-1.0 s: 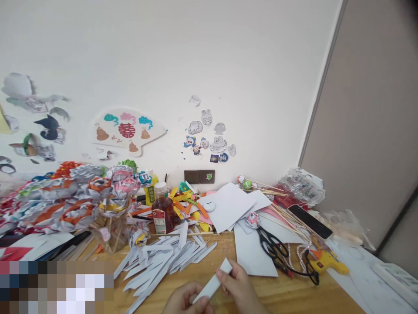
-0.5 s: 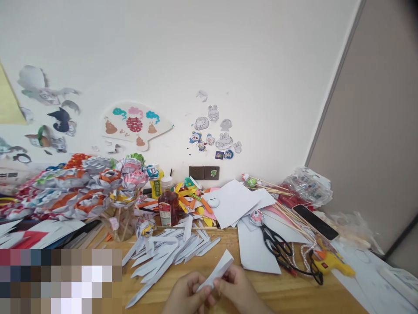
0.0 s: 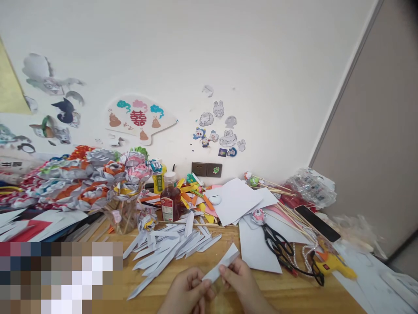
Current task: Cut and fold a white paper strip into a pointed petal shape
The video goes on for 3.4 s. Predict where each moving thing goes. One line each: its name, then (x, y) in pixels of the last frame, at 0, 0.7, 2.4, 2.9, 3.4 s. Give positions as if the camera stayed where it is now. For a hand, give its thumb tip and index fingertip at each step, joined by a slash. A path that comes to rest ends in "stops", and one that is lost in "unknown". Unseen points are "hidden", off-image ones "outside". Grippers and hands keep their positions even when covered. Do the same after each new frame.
white paper strip: (220, 266) (216, 276) (218, 271) (217, 267) (210, 264)
left hand: (215, 277)/(207, 289) (222, 283)/(214, 297) unknown
right hand: (219, 266)/(219, 271) (216, 270)/(215, 287) (223, 259)/(223, 275) (230, 249)/(237, 267) (207, 295)/(206, 284)

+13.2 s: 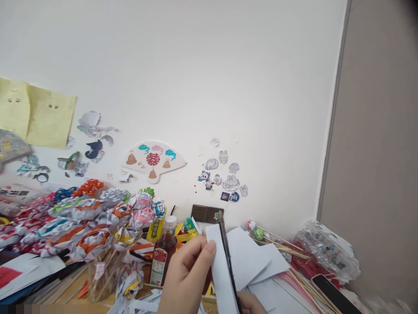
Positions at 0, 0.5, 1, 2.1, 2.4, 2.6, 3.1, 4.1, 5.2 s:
white paper strip: (220, 269) (202, 243) outside outside outside outside outside outside outside
left hand: (216, 241)/(212, 271) (204, 228)/(205, 242) (206, 280)/(212, 295) outside outside outside outside outside outside

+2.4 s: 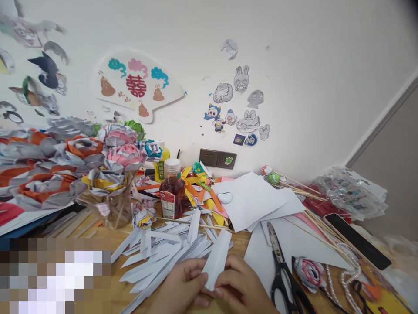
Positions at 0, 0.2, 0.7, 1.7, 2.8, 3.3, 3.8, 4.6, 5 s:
white paper strip: (217, 259) (217, 257) (221, 260) (218, 260) (216, 285) (217, 289) (219, 291) (220, 296) (218, 301)
left hand: (217, 274)/(218, 273) (218, 277)/(217, 272) (219, 284)/(219, 274) (218, 288)/(215, 274) (214, 268)/(208, 280) (218, 268)/(211, 294) (217, 268)/(210, 294) (216, 266)/(212, 283) (218, 273)/(212, 292)
right hand: (219, 288)/(213, 291) (220, 282)/(216, 283) (220, 283)/(215, 278) (221, 281)/(215, 264) (225, 279)/(224, 288) (218, 278)/(214, 273) (221, 275)/(215, 267) (222, 277)/(214, 277) (217, 279)/(219, 286)

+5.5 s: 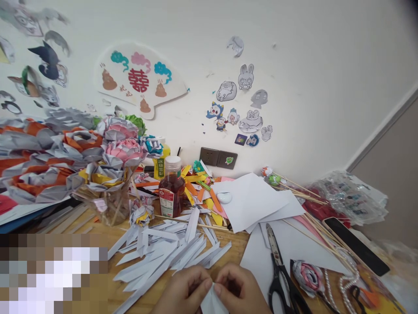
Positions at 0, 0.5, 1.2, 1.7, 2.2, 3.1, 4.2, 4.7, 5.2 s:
white paper strip: (213, 303) (214, 303) (209, 302) (210, 305) (210, 296) (204, 276) (213, 257) (215, 259) (214, 262)
left hand: (217, 279)/(208, 297) (219, 278)/(209, 296) (214, 278)/(205, 297) (214, 282)/(208, 302) (214, 281)/(208, 293) (213, 268)/(208, 280) (220, 282)/(216, 271) (223, 288)/(216, 280) (219, 295)/(215, 281)
right hand: (214, 284)/(219, 290) (216, 282)/(218, 297) (213, 292)/(215, 303) (213, 293)/(217, 307) (216, 285)/(219, 303) (220, 285)/(214, 281) (218, 279)/(216, 287) (217, 284)/(214, 279) (218, 286)/(213, 282)

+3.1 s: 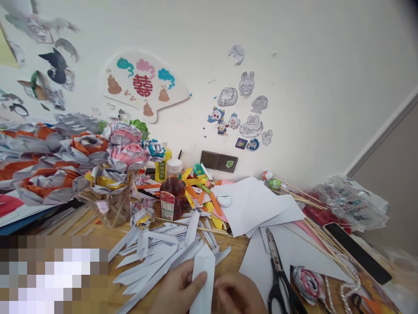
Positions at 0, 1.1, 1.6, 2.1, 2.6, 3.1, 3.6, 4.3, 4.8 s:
white paper strip: (203, 281) (213, 261) (215, 263) (214, 266) (215, 267) (215, 282) (208, 293) (211, 296) (211, 298)
left hand: (213, 273)/(207, 285) (219, 287)/(215, 276) (223, 293)/(215, 285) (218, 300)/(214, 285) (221, 295)/(210, 287) (209, 276)/(206, 275) (212, 277)/(208, 272) (216, 278)/(208, 290) (215, 276)/(205, 292)
right hand: (220, 290)/(214, 286) (217, 284)/(215, 292) (217, 289)/(213, 284) (217, 291)/(212, 287) (215, 288)/(210, 282) (227, 276)/(225, 283) (220, 290)/(211, 286) (216, 284)/(211, 276) (217, 286)/(210, 278)

